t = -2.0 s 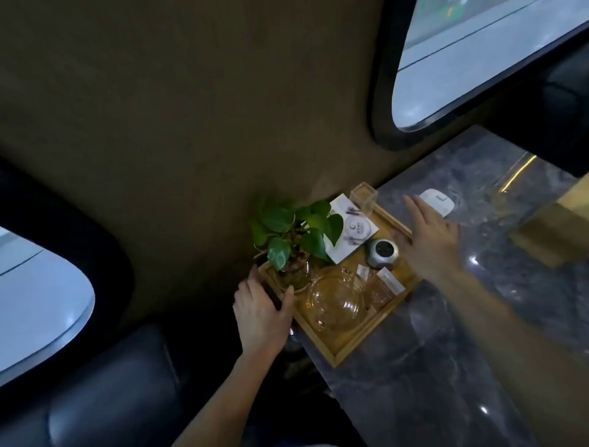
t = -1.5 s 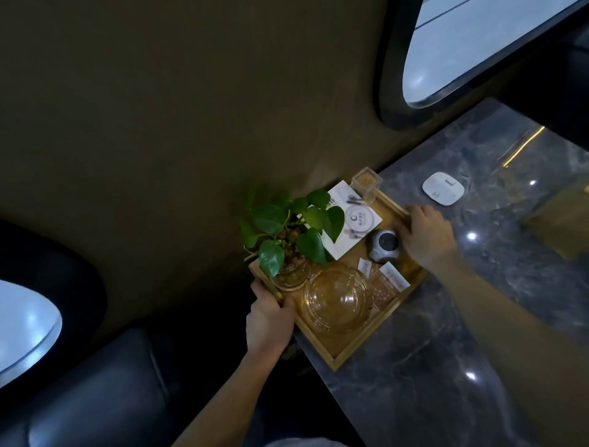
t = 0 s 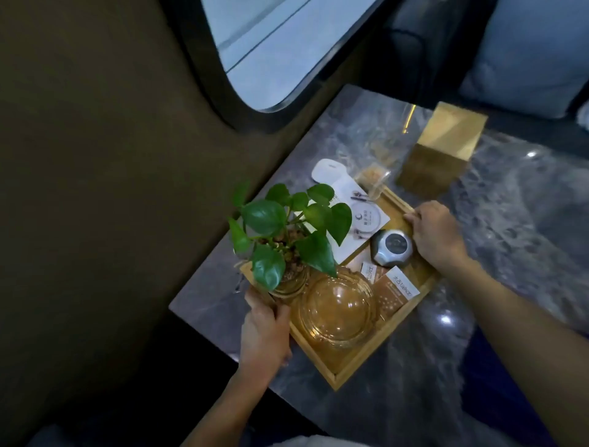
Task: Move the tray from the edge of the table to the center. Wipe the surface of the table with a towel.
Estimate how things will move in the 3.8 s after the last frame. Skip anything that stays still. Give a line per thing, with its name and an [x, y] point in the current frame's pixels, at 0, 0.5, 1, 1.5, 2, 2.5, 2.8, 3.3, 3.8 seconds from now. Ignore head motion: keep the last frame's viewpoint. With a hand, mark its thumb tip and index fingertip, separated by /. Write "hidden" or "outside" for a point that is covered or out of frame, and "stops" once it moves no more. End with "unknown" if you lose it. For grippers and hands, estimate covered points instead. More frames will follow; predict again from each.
wooden tray with plant and small items: [343, 281] [386, 315] [385, 312] [388, 304] stops
purple towel: [520, 387] [520, 387] [520, 387] [520, 387] [520, 387] [518, 373] [517, 374] [528, 386] [567, 347]
left hand: [279, 300]/[268, 295] [327, 335]/[319, 337] [326, 339]/[315, 335] [343, 353]/[322, 355] [532, 356]/[519, 346] [522, 318]/[543, 282] [524, 323]/[520, 304] [571, 364]/outside outside
right hand: [409, 209]/[416, 218] [439, 241]/[446, 245] [438, 242]/[446, 250] [468, 262]/[472, 252] [552, 322]/[555, 312] [561, 360]/[573, 330] [573, 358]/outside [566, 372]/[586, 324] outside

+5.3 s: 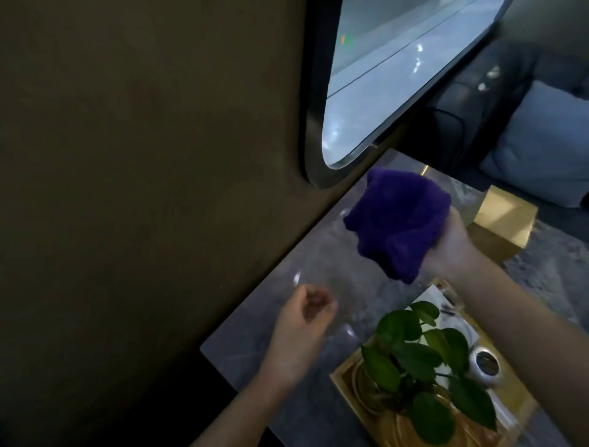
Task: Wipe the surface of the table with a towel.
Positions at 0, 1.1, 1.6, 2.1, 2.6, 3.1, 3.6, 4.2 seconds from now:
wooden tray with plant and small items: [437, 387] [448, 399] [472, 400] [498, 402] stops
purple towel: [399, 219] [335, 264] [332, 262] [336, 260] [338, 267] [306, 308] [302, 351] [346, 340]
left hand: [339, 303]/[340, 296] [355, 388]/[354, 358] unknown
right hand: [418, 195]/[393, 197] [344, 252]/[342, 242] [335, 282]/[341, 248] [314, 294]/[322, 264] [309, 271]/[305, 252] [274, 324]/[262, 306] [288, 395]/[267, 361] [337, 345]/[333, 313]

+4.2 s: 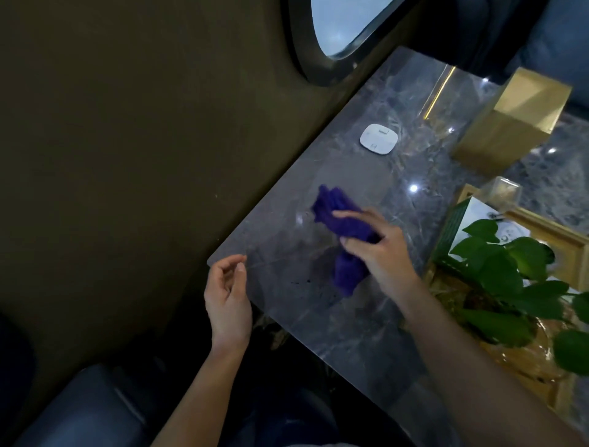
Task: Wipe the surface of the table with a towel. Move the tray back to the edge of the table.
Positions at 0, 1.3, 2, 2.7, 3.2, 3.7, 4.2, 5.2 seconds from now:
wooden tray with plant and small items: [506, 293] [506, 293] [506, 293] [506, 293] [506, 293] [506, 293] [499, 293] [491, 292]
purple towel: [348, 240] [324, 333] [501, 438] outside outside outside stops
left hand: [240, 260]/[243, 253] [252, 281]/[266, 280] [494, 393]/[518, 412] outside [541, 404]/[542, 412] [422, 325]/[415, 351] [419, 314]/[406, 308] [412, 312]/[404, 307]
right hand: [339, 242]/[334, 211] [309, 391]/[295, 349] outside/[486, 422] outside outside [587, 332]/[583, 331] [557, 321]/[566, 325] [580, 251]/[582, 245]

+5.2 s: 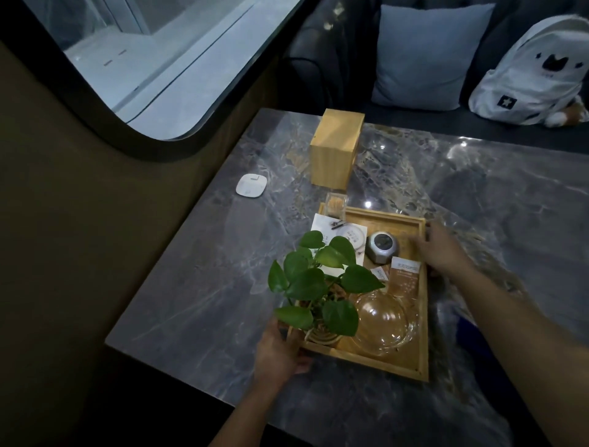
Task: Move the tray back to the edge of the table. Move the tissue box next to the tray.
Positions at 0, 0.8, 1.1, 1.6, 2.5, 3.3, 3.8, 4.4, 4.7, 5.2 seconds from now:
wooden tray with plant and small items: [364, 286] [321, 286] [266, 283] [198, 293] [198, 290] [201, 266] stops
wooden tissue box: [336, 148] [336, 148] [336, 148] [336, 148] [336, 148] [336, 148] [336, 148] [336, 142] [321, 144] [304, 162]
left hand: [296, 326]/[292, 324] [248, 328]/[252, 334] [184, 322]/[189, 329] [107, 338]/[111, 334] [117, 333]/[106, 332] [217, 264]/[206, 255] [303, 159]/[288, 150] [351, 122]/[324, 118] [349, 142]/[306, 119] [288, 140]/[286, 154]
right hand: [409, 232]/[414, 226] [379, 227]/[378, 223] [323, 224]/[325, 222] [259, 234]/[266, 233] [258, 237]/[266, 230] [285, 228]/[302, 211] [348, 160]/[364, 156] [344, 148]/[353, 136] [339, 164]/[342, 144] [320, 157]/[345, 153]

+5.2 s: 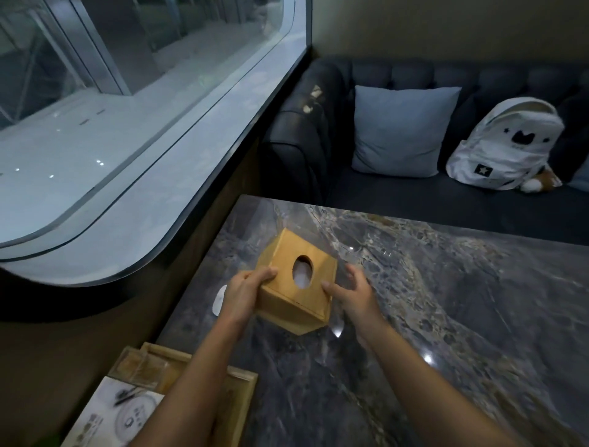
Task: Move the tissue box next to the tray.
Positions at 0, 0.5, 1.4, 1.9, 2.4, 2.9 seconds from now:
wooden tissue box: [294, 281] [283, 302] [269, 303] [231, 299] [214, 303] [186, 308]
left hand: [275, 268]/[273, 273] [260, 277]/[262, 289] [245, 301]/[240, 291] [202, 288]/[201, 281] [244, 330]/[224, 302] [211, 323]/[190, 291]
right hand: [315, 280]/[342, 262] [297, 292]/[302, 286] [282, 302]/[287, 317] [235, 313]/[241, 328] [233, 298]/[248, 269] [192, 312]/[223, 280]

